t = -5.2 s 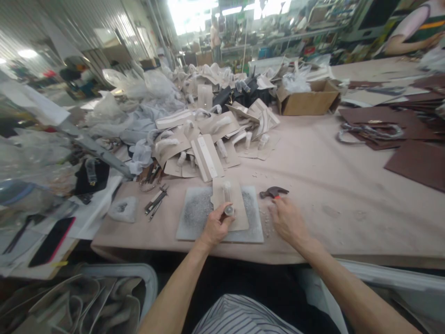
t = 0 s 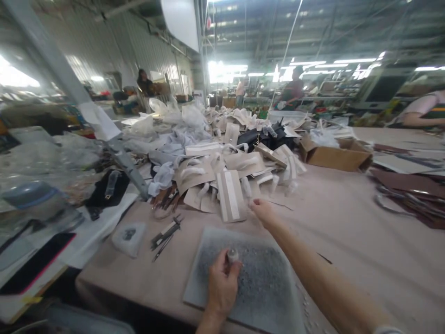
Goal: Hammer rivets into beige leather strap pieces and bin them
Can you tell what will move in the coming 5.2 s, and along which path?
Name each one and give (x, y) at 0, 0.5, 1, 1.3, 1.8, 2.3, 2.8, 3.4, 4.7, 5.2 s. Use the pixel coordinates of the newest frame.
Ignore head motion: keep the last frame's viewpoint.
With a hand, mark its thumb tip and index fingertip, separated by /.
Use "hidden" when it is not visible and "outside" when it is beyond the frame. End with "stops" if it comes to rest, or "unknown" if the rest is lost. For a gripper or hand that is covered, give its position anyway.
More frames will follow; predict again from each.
claw hammer with red and black handle: hidden hidden (345, 309) (345, 309) (345, 309) (345, 309) (345, 309) (348, 306) (324, 291) (338, 296)
metal rivet punch with white wrap: (233, 256) (232, 255) (222, 250) (248, 247) (250, 252) (250, 254) (252, 255) (254, 260) stops
beige leather panel with wrapped handle: (231, 195) (241, 200) (266, 322) (265, 327) stops
left hand: (241, 260)/(236, 251) (240, 258)/(234, 249) (233, 251)/(226, 245) (259, 254)/(253, 246) (260, 261)/(254, 251) (260, 261)/(254, 251) (259, 263)/(257, 255) (257, 270)/(261, 261) (258, 271)/(260, 269) (260, 271)/(261, 259)
right hand: (250, 203)/(249, 205) (239, 194)/(241, 196) (278, 316)/(275, 321) (281, 324)/(275, 327) (283, 325)/(278, 332) (282, 327)/(277, 332) (319, 314)/(305, 295) (336, 296)/(344, 309) (319, 296)/(327, 307) (329, 288)/(336, 309)

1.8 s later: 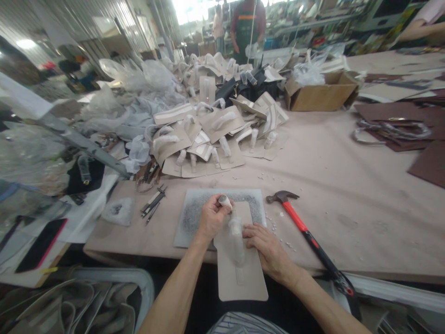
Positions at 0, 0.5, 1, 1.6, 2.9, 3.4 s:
claw hammer with red and black handle: (300, 225) (300, 225) (300, 225) (301, 223) (280, 217) (296, 218)
metal rivet punch with white wrap: (224, 201) (225, 203) (226, 203) (230, 206) stops
left hand: (232, 206)/(228, 199) (233, 206)/(229, 200) (233, 208)/(231, 202) (233, 213)/(235, 207) (233, 214)/(235, 213) (234, 214)/(236, 205)
right hand: (252, 246)/(247, 250) (251, 247)/(246, 250) (280, 233)/(270, 223) (293, 218)/(298, 226) (275, 220)/(281, 227) (289, 214)/(293, 228)

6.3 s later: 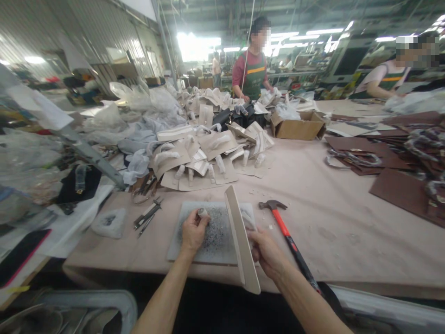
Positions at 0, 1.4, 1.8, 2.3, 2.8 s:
claw hammer with red and black handle: (286, 233) (286, 233) (285, 233) (284, 237) (262, 232)
metal rivet punch with white wrap: (202, 214) (218, 215) (218, 215) (221, 218) (223, 223)
left hand: (208, 215)/(205, 212) (224, 217)/(221, 212) (225, 218)/(223, 214) (226, 224)/(226, 219) (226, 228)/(228, 229)

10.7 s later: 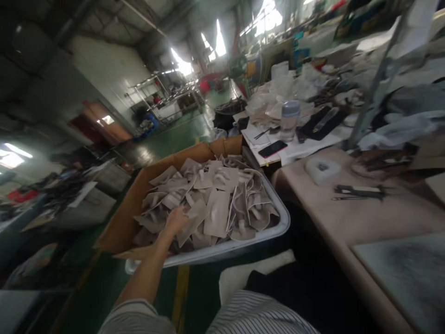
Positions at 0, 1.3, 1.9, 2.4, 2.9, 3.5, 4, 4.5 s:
metal rivet punch with white wrap: hidden hidden hidden (300, 228) outside outside outside outside
beige leather panel with wrapped handle: (193, 219) hidden hidden (334, 253) outside outside outside outside

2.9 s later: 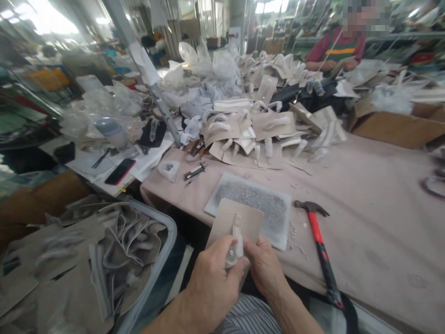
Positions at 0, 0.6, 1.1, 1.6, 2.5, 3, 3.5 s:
claw hammer with red and black handle: (318, 238) (318, 238) (318, 238) (318, 238) (318, 238) (326, 246) (332, 244)
metal rivet punch with white wrap: (231, 255) (222, 235) (240, 241) (246, 205) (255, 211) (257, 218) (259, 218)
beige leather panel with wrapped handle: (235, 239) (245, 254) (267, 284) (257, 260) (255, 255) stops
left hand: (242, 259)/(241, 247) (240, 236)/(231, 231) (249, 238)/(242, 234) (254, 211)/(248, 203) (261, 217)/(260, 213) (261, 224)/(263, 220) (261, 224)/(264, 221)
right hand: (242, 236)/(235, 234) (252, 232)/(250, 228) (273, 275)/(263, 270) (262, 251)/(256, 249) (260, 247)/(254, 245) (319, 248)/(324, 245) (312, 237)/(314, 251)

